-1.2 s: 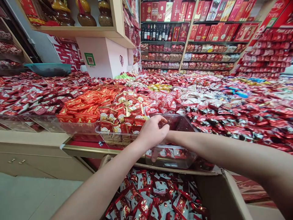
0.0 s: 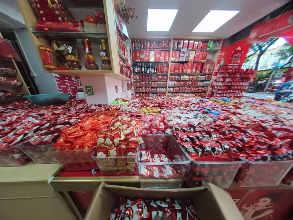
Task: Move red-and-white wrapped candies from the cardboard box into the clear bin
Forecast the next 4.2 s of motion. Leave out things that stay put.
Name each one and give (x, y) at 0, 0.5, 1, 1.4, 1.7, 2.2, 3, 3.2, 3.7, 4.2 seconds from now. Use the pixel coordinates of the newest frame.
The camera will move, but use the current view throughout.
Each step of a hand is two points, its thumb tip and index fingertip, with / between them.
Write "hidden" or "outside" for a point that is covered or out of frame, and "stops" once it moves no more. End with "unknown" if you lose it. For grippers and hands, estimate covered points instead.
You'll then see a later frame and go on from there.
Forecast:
red-and-white wrapped candy: hidden hidden (160, 199) (154, 202) (149, 204) (150, 178) (152, 156) (152, 156) hidden hidden
red-and-white wrapped candy: hidden hidden outside outside outside (137, 215) (141, 190) (142, 184) (145, 166) (156, 159)

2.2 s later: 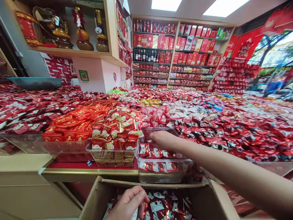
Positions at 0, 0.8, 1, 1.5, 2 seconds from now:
red-and-white wrapped candy: (150, 174) (151, 150) (150, 150) hidden hidden
red-and-white wrapped candy: (135, 214) (141, 191) (143, 185) (148, 167) (159, 158)
left hand: (145, 189)/(147, 202) (147, 192)/(145, 203) (147, 193)/(145, 204) (147, 142)/(146, 144) (155, 153)/(151, 152)
right hand: (155, 143)/(153, 142) (157, 159)/(156, 154) (155, 156)/(155, 151) (152, 175)/(152, 166) (165, 162)/(164, 168)

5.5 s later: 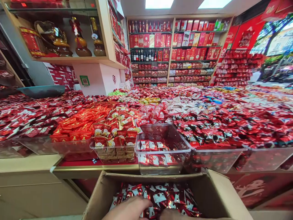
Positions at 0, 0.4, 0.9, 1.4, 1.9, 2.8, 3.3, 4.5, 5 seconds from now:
red-and-white wrapped candy: hidden hidden (152, 195) (153, 183) (154, 188) (146, 183) (143, 146) stops
left hand: outside/(153, 209) outside/(153, 216) (151, 202)/(155, 194) (151, 183)/(149, 172) (155, 193)/(154, 185) (148, 194)/(152, 177) (154, 208)/(160, 200) outside outside
right hand: outside outside (156, 203)/(157, 201) (156, 189)/(157, 189) (159, 198)/(155, 193) (146, 187)/(146, 183) (146, 149)/(146, 148) (147, 163)/(149, 158) (148, 155)/(148, 152)

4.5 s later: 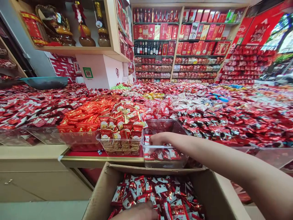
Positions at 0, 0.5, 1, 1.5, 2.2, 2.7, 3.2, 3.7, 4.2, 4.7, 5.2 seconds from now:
red-and-white wrapped candy: hidden hidden (156, 175) (155, 174) (155, 178) (166, 129) hidden hidden hidden hidden hidden
red-and-white wrapped candy: hidden hidden hidden hidden hidden hidden hidden hidden (148, 165) (164, 124) hidden
left hand: outside outside (164, 187)/(163, 180) (156, 180)/(154, 175) (152, 178)/(149, 164) (152, 180)/(155, 178) (152, 186)/(157, 185) (153, 186)/(158, 187) (143, 166)/(152, 167) (144, 165)/(146, 167) (149, 179)/(149, 179)
right hand: (151, 157)/(153, 151) (152, 148)/(151, 145) (161, 171)/(160, 168) (166, 172)/(167, 175) (163, 182)/(165, 185) (167, 130)/(166, 131) unknown

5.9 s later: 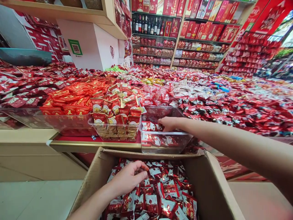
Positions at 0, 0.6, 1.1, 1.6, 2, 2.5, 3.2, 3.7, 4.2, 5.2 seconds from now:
left hand: (148, 173)/(150, 172) (149, 179)/(150, 178) (148, 185)/(150, 182) (146, 190)/(150, 184) (145, 194)/(149, 189) (145, 198)/(148, 190) (144, 204)/(148, 192) outside/(151, 212) (158, 205)/(160, 208) (152, 176)/(152, 169)
right hand: (163, 133)/(160, 127) (160, 132)/(156, 129) (161, 137)/(152, 131) (159, 133)/(154, 129) (165, 129)/(156, 127) (160, 132)/(152, 128) (165, 125)/(164, 127) (160, 121)/(159, 122) (162, 213)/(159, 204) (157, 180)/(155, 176)

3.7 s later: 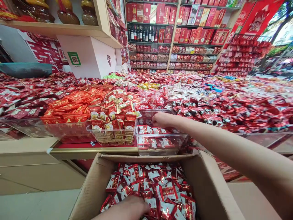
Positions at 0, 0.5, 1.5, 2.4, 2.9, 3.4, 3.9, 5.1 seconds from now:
red-and-white wrapped candy: hidden hidden (153, 176) (149, 175) (146, 176) (146, 120) (152, 129) (156, 131)
left hand: outside/(151, 215) (157, 207)/(159, 211) (147, 178)/(148, 171) (146, 178)/(142, 162) (141, 176)/(138, 159) (143, 177)/(144, 174) (146, 185)/(146, 182) (132, 195)/(137, 172)
right hand: (156, 124)/(155, 125) (159, 215)/(157, 206) (153, 181)/(151, 178) (158, 190)/(157, 191) (156, 182)/(155, 184) (154, 120)/(153, 118) (156, 126)/(155, 124) (148, 114)/(149, 114)

